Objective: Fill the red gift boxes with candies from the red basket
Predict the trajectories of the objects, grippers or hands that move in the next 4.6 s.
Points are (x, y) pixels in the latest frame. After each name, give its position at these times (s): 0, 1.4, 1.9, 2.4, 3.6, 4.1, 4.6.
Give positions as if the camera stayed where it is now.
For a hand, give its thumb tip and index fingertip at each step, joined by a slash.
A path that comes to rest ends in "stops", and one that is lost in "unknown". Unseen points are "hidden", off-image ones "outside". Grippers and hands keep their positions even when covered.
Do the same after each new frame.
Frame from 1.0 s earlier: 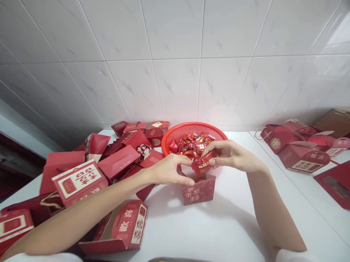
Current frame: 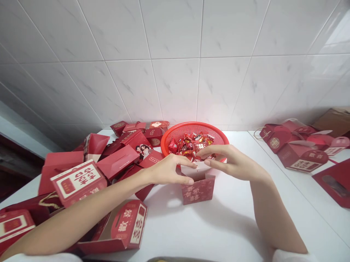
small red floral gift bag: (198, 188) (276, 166) hidden hidden (312, 166) stops
red gift box with rounded flaps and cream label: (116, 226) (116, 226) (116, 226) (123, 220) (185, 194) stops
left hand: (194, 183)/(201, 169) (177, 172)/(185, 176) unknown
right hand: (205, 162)/(196, 160) (297, 158)/(298, 160) unknown

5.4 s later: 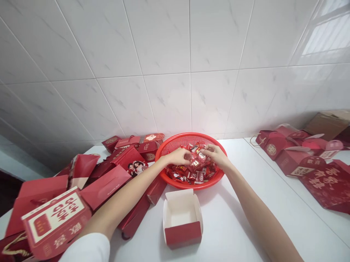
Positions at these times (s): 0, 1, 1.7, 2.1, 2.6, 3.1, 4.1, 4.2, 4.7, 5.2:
left hand: (189, 166)/(191, 163) (190, 157)/(194, 154) (196, 162)/(197, 162) (198, 150)/(197, 144) (200, 158)/(196, 155) (196, 185)/(211, 169) (181, 186)/(191, 178) (182, 185)/(189, 181) (192, 160)/(188, 160) (183, 154)/(187, 151)
right hand: (199, 150)/(206, 152) (200, 152)/(200, 149) (201, 151)/(200, 147) (201, 150)/(200, 147) (202, 148)/(205, 147) stops

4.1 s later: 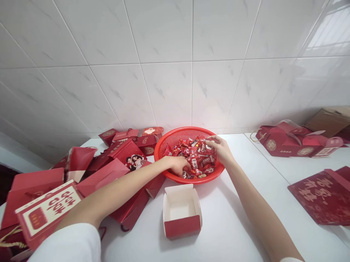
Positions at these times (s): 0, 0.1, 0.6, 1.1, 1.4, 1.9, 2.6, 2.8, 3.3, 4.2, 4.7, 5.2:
red gift box with rounded flaps and cream label: (182, 212) (182, 212) (182, 212) (182, 212) (182, 212) (182, 212) (182, 212) (182, 212) (182, 212) (181, 216) (181, 221) (179, 223)
handful of red wrapped candies: (207, 148) (207, 148) (207, 148) (207, 148) (208, 148) (207, 148) (207, 148) (206, 148) (203, 155) (178, 209) (178, 209) hidden
left hand: (180, 180)/(190, 173) (182, 179)/(188, 175) (191, 154)/(187, 154) (182, 148)/(186, 145) (175, 148)/(182, 149) (175, 150)/(181, 145) (178, 145)/(184, 142) (178, 146)/(184, 143) (179, 164)/(189, 159) (167, 215)/(176, 197) (172, 221)/(172, 215) (171, 239)/(174, 223)
right hand: (205, 141)/(208, 140) (205, 141)/(208, 140) (205, 140)/(207, 140) (204, 141)/(207, 140) (205, 140)/(208, 140) (205, 140)/(208, 140) (205, 140)/(207, 140) (205, 140)/(207, 140) (203, 145)/(201, 142) (175, 188)/(171, 193) unknown

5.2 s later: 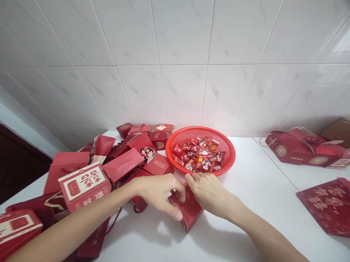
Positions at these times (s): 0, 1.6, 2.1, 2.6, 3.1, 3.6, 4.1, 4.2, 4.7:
red gift box with rounded flaps and cream label: (187, 207) (298, 160) (299, 168) (310, 167) stops
small pinkish-red gift box with slotted flaps: (160, 166) (160, 166) (160, 166) (160, 166) (170, 196) (190, 204) (182, 219) (187, 226) (192, 203)
left hand: (180, 219)/(182, 207) (171, 203)/(175, 199) unknown
right hand: (197, 188)/(192, 188) (294, 150)/(292, 148) (288, 155)/(290, 161) (278, 148)/(280, 148) (209, 175)/(209, 174) (197, 190)/(199, 189) (203, 207)/(200, 214) (204, 211)/(201, 217) (204, 200)/(200, 194)

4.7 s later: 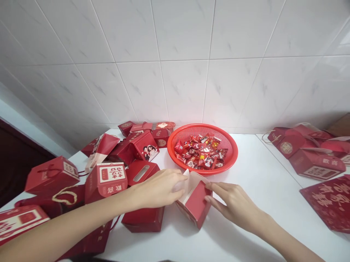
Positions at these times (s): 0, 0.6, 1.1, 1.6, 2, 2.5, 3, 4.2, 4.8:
small pinkish-red gift box with slotted flaps: (195, 199) (196, 208) (192, 201) stops
handful of assorted red wrapped candies: hidden hidden hidden hidden (218, 135) (217, 137) (214, 140) (223, 140) (224, 140)
left hand: (184, 191)/(184, 191) (188, 218)/(188, 192) (199, 206)/(200, 185) unknown
right hand: (207, 197)/(202, 190) (217, 209)/(210, 191) (211, 157)/(212, 159) (211, 148)/(213, 145) (213, 137)/(216, 136) (212, 137)/(216, 138) (212, 135)/(213, 137) (227, 130)/(228, 132) (228, 132)/(228, 132)

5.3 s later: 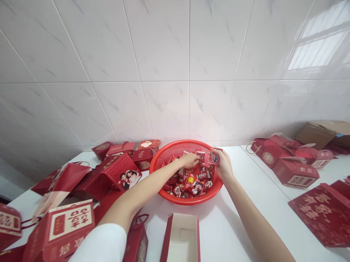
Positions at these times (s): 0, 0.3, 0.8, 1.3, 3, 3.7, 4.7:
handful of assorted red wrapped candies: (211, 158) (211, 158) (206, 158) (204, 150) (210, 153) (205, 150) (204, 153)
left hand: (199, 163)/(199, 165) (198, 149)/(195, 153) (202, 155)/(201, 153) (203, 149)/(201, 144) (205, 161)/(196, 156) (202, 137)/(200, 143) (203, 136)/(202, 145)
right hand: (213, 150)/(213, 150) (212, 150)/(213, 150) (206, 151)/(208, 151) (207, 148)/(206, 145) (210, 146)/(211, 150) (204, 147)/(208, 151) (203, 146)/(202, 146)

